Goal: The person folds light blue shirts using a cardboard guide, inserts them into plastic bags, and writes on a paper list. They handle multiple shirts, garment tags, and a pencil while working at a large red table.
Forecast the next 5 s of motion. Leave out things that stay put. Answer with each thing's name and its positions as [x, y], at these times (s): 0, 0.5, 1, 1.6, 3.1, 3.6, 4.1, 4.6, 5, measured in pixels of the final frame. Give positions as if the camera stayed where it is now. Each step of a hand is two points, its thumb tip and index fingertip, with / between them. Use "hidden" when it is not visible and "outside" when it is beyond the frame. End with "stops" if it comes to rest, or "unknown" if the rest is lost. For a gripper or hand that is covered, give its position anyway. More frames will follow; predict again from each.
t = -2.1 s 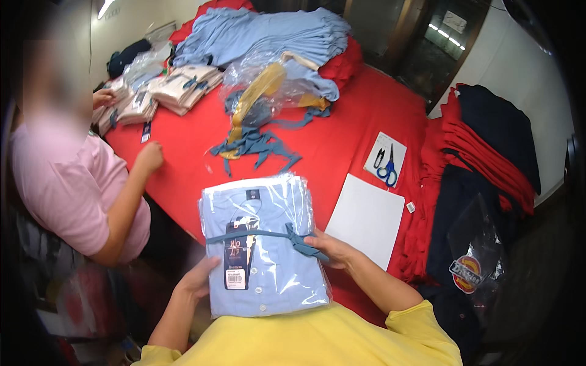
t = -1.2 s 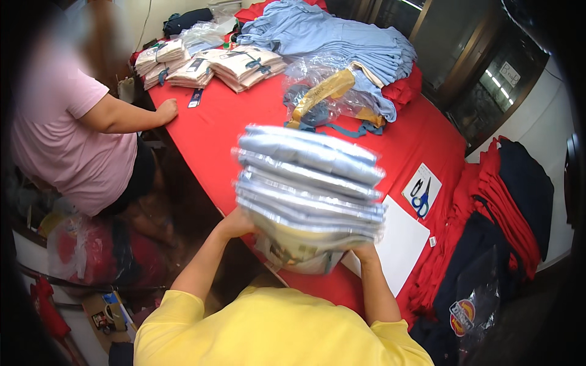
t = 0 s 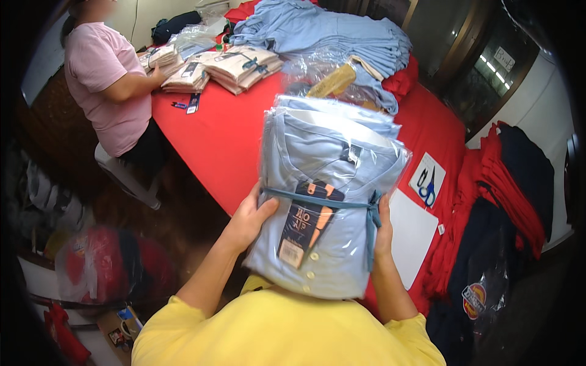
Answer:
tied stack of bagged light blue shirts: [325, 201] [229, 175] hidden hidden [204, 103] [208, 115] [204, 114] [198, 103] [211, 97]
navy garment tag: [193, 102] [193, 102] [193, 102] [193, 114] hidden hidden [169, 105] stops
left hand: [277, 200]/[274, 180] [193, 169]/[204, 172] [204, 118]/[207, 131] [195, 117]/[194, 106] [162, 100]/[178, 101] [179, 132]/[180, 123] [170, 114]/[170, 109] [150, 119]/[160, 116] [169, 105]/[175, 107]
right hand: [384, 198]/[369, 189] [278, 165]/[272, 178] unknown

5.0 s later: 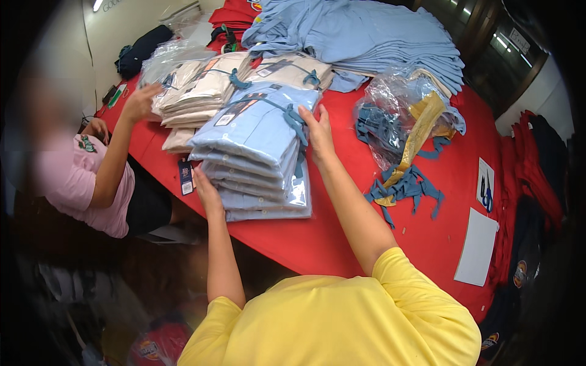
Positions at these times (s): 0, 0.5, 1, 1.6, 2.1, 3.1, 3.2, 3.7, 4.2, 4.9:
tied stack of bagged light blue shirts: [256, 146] [265, 154] [249, 158] [256, 158] [260, 150] stops
clear plastic bag with yellow tape: [403, 117] [403, 117] [403, 117] [403, 117] [403, 117] [415, 122] [420, 122] [397, 121] [422, 131] [384, 106]
bunch of teal fabric strips: [407, 188] [407, 188] [407, 188] [407, 188] [407, 188] [407, 188] [407, 188] [407, 188] [410, 193] [394, 167]
left hand: [195, 172]/[200, 166] [259, 226]/[214, 210] [185, 191]/[197, 177] [184, 194]/[188, 184] [264, 178]/[229, 158] [245, 201]/[218, 186] [244, 205]/[217, 192] [336, 250]/[337, 231] [403, 218]/[405, 195] [419, 208]/[416, 187]
right hand: [301, 109]/[317, 106] [307, 112]/[308, 107] [311, 119]/[297, 127] [329, 132]/[332, 127] [312, 143]/[297, 140] [378, 137]/[386, 120] [376, 140]/[382, 122] [405, 113]/[414, 104] [414, 126]/[423, 100] [392, 127]/[394, 117]

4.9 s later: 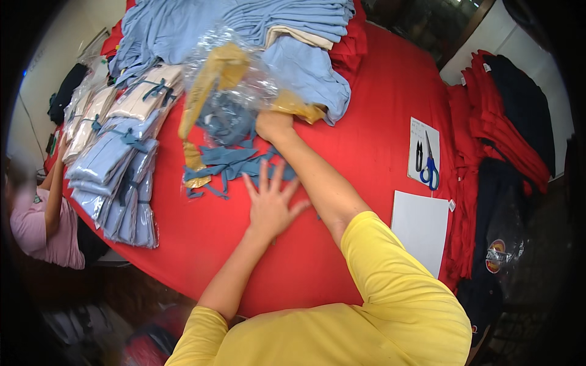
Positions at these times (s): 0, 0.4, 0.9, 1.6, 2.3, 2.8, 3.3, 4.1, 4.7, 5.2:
clear plastic bag with yellow tape: [229, 91] [214, 92] stops
bunch of teal fabric strips: [238, 167] [194, 149] stops
light blue shirt: hidden hidden hidden hidden outside outside [444, 295] [294, 251] [326, 312] outside
stack of white cardboard sheets: [419, 229] [419, 229] [417, 239] [412, 242] [429, 245] stops
left hand: [306, 203]/[297, 178] [217, 143]/[210, 131] [254, 201]/[250, 181] [246, 194]/[238, 176] [239, 185]/[237, 177] [241, 189]/[238, 181] [398, 266]/[374, 221] [195, 270]/[173, 259] [293, 333]/[267, 320] [187, 320]/[183, 311]
right hand: [260, 109]/[263, 95] [296, 185]/[296, 166] [377, 211]/[387, 196] [430, 237]/[443, 230] outside outside unknown

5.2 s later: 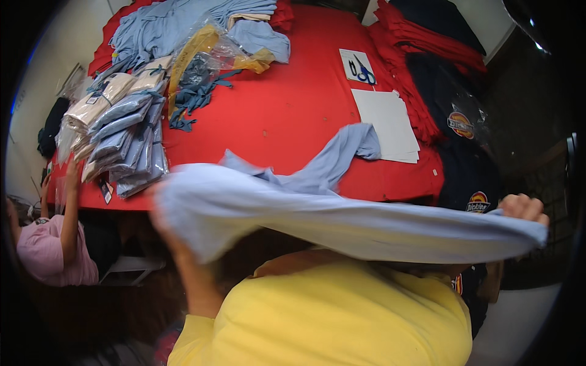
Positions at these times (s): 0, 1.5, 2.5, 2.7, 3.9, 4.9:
light blue shirt: [320, 210] [276, 150] [289, 150] [292, 144] [282, 150] [288, 145]
left hand: [203, 195]/[199, 182] [183, 194]/[176, 194] [195, 130]/[194, 126] [200, 107]/[197, 104] [201, 114]/[195, 124] [177, 179]/[168, 175]
right hand: [526, 243]/[525, 238] [380, 158]/[392, 161] [399, 156]/[402, 145] [402, 147]/[404, 139] [332, 107]/[335, 93] [359, 140]/[358, 128]

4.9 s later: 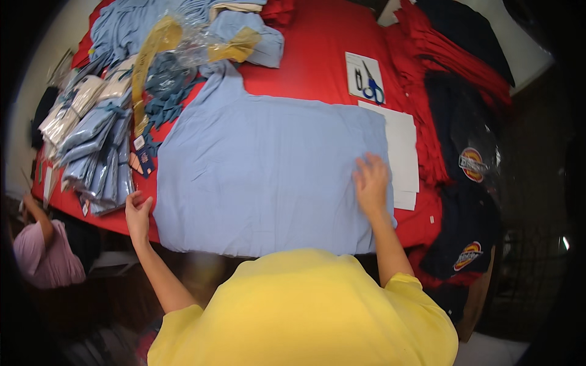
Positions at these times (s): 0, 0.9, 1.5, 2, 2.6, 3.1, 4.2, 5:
light blue shirt: [270, 174] [262, 174] [265, 168] [265, 168] [242, 179] [259, 188] [283, 194] [283, 183]
cardboard folding guide: hidden [463, 105] [201, 174] [198, 177] [202, 190] stops
blue-handled scissors: [372, 85] [372, 85] [372, 85] [372, 85] [372, 85] [372, 85] [372, 85] [351, 83]
black thread snips: [359, 80] [359, 80] [359, 80] [359, 80] [359, 80] [359, 80] [359, 80] [338, 79]
white paper list: [364, 77] [364, 77] [364, 77] [364, 77] [364, 77] [364, 77] [364, 77] [344, 76]
left hand: [149, 198]/[141, 192] [178, 179]/[161, 169] [155, 212]/[150, 204] [201, 176]/[183, 161] [203, 182]/[181, 168] [200, 183]/[169, 161] [181, 184]/[186, 177] [185, 187]/[188, 178]
right hand: [355, 175]/[358, 161] [474, 145]/[476, 131] [235, 219]/[216, 208] [229, 224]/[215, 212] [200, 155]/[193, 148] [205, 199]/[202, 188] [375, 126]/[373, 122] [337, 87]/[345, 78]

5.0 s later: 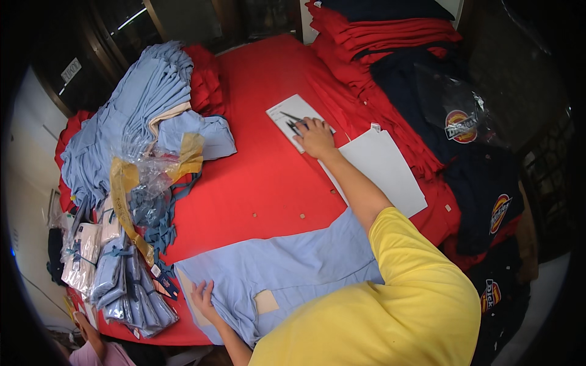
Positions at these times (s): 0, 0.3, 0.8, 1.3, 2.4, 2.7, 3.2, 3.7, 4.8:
stack of white cardboard sheets: [380, 172] [380, 172] [380, 172] [380, 172] [380, 172] [380, 172] [380, 172] [364, 178] [382, 176]
black thread snips: [294, 128] [283, 137] stops
small white paper slips: hidden hidden [351, 132] [351, 132] [339, 132] [342, 129] [337, 126] [332, 129] [324, 128]
right hand: [297, 136]/[300, 123] [291, 125]/[298, 109] [356, 116]/[353, 116] [363, 136]/[357, 124] [345, 132]/[341, 121] [344, 135]/[353, 125] [341, 136]/[350, 122] [339, 135]/[348, 120] [372, 153]/[358, 131]

